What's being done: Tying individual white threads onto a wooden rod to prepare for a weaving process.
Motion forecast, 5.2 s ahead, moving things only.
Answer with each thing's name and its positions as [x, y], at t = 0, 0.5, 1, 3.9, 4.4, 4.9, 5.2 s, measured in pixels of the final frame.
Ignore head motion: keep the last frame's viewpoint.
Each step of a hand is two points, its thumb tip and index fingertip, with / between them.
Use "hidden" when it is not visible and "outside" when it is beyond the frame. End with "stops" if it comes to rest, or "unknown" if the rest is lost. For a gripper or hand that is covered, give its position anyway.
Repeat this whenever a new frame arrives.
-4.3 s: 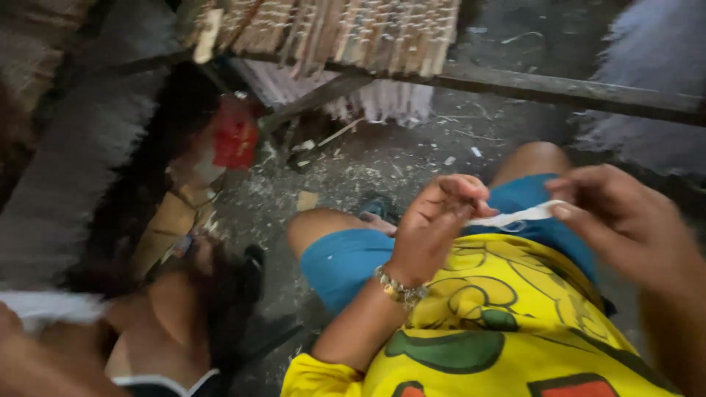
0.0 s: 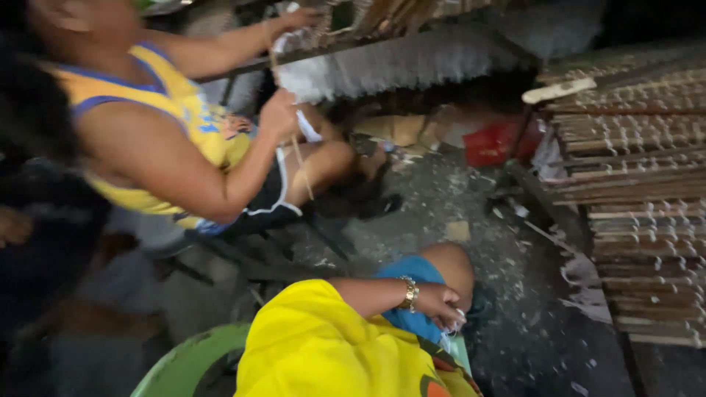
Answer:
small bunch of white threads: [455, 320] [445, 354] [436, 354] hidden hidden [441, 395] outside
left hand: [464, 321]/[458, 316] [451, 357]/[448, 354] [431, 363]/[431, 361] unknown

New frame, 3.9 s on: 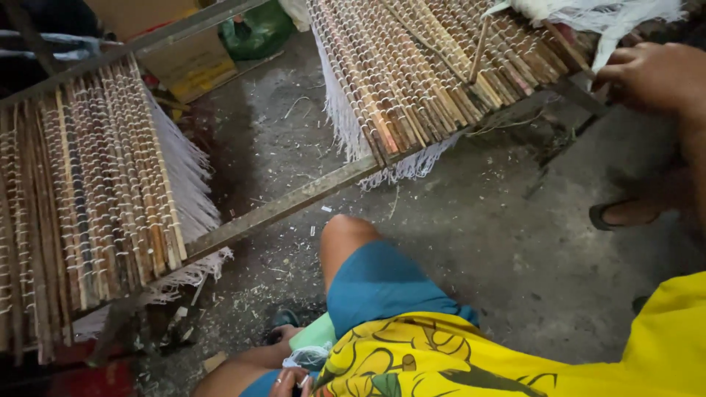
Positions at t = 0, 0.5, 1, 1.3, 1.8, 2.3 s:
thick bundle of white threads: [613, 33] [663, 137] outside [397, 295] [257, 369] [268, 390]

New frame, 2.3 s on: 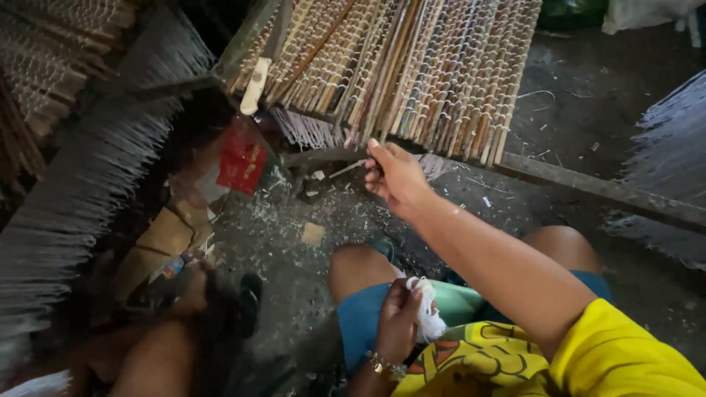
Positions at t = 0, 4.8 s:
thick bundle of white threads: [426, 309] [481, 300]
wooden rod: [393, 68] [524, 290]
left hand: [421, 289]/[420, 287] [448, 272]/[449, 253]
right hand: [372, 141]/[370, 152] [602, 326]/[587, 306]

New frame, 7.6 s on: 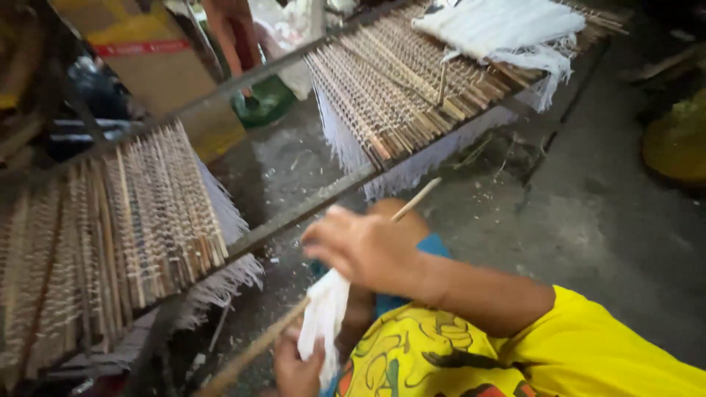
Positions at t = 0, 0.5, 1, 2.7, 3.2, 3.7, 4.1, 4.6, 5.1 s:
thick bundle of white threads: [324, 314] [326, 319] [316, 350] [370, 317] [367, 321] [367, 318] [336, 300] [304, 294] [314, 304]
wooden rod: [314, 296] [317, 305] [312, 299] [371, 287] [371, 288] [372, 283] [326, 264] [290, 275] [288, 289]
right hand: [308, 255]/[308, 242] [295, 296]/[297, 279] [294, 328]/[298, 320] [379, 290]/[376, 278] [379, 292]/[372, 281] [380, 287]/[392, 279] [333, 259]/[328, 258] [299, 279]/[289, 264] [306, 301]/[301, 276]

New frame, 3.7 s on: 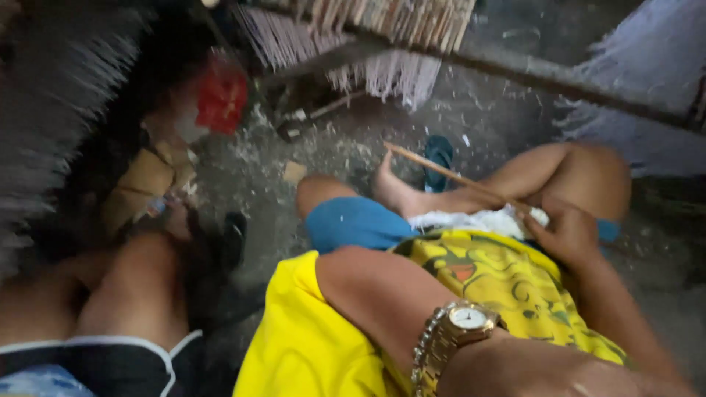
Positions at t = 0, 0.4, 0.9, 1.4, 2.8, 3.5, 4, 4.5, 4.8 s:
thick bundle of white threads: [480, 222] [517, 187] [559, 156] [559, 175] [546, 183] [539, 178] [548, 176] [543, 184] [538, 185]
wooden rod: [518, 205] [552, 151] [574, 126] [554, 137] [550, 145] [547, 141] [534, 142] [530, 142] [545, 145]
left hand: outside [473, 348]/[525, 315] [543, 147]/[542, 144] [545, 162]/[554, 158] [543, 177]/[541, 170] [509, 147]/[515, 153] [543, 178]/[548, 177] [527, 175]/[524, 168] [524, 146]/[539, 155]
right hand: [524, 215]/[537, 220] [572, 154]/[555, 148] [585, 139]/[581, 115] [564, 165]/[574, 138] [565, 163]/[579, 153] [575, 159]/[588, 166] [557, 167]/[568, 153] [555, 162]/[564, 150] [566, 163]/[571, 154]

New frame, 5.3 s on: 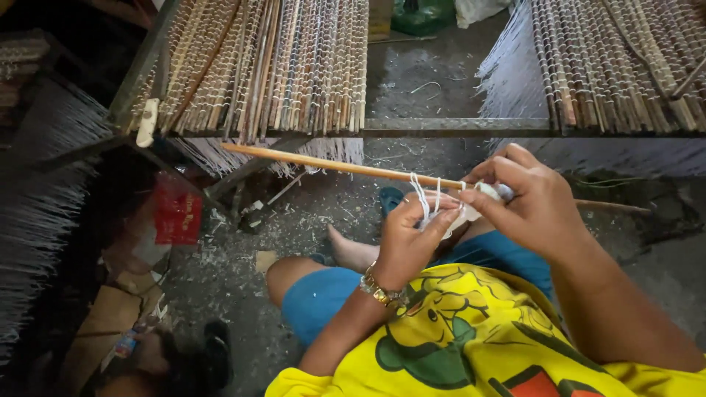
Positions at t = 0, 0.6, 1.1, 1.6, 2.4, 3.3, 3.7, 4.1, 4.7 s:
thick bundle of white threads: [461, 215] [461, 216] [449, 209] [459, 216] [472, 213] [486, 185] [460, 219] [460, 208] [451, 218]
wooden rod: [439, 182] [469, 179] [434, 176] [468, 179] [481, 157] [473, 150] [439, 178] [417, 168] [394, 173]
left hand: [454, 211]/[455, 208] [372, 181]/[385, 180] [386, 173]/[392, 198] [305, 178]/[313, 178] [325, 174]/[339, 188] [453, 171]/[458, 159] [449, 186]/[449, 172] [433, 186]/[432, 184] [383, 183]/[389, 180]
right hand: [464, 193]/[471, 185] [484, 186]/[474, 176] [456, 181]/[446, 173] [489, 186]/[489, 179] [503, 169]/[513, 153] [502, 163]/[504, 150] [499, 172]/[483, 167] [480, 181]/[484, 175] [464, 190]/[476, 177]

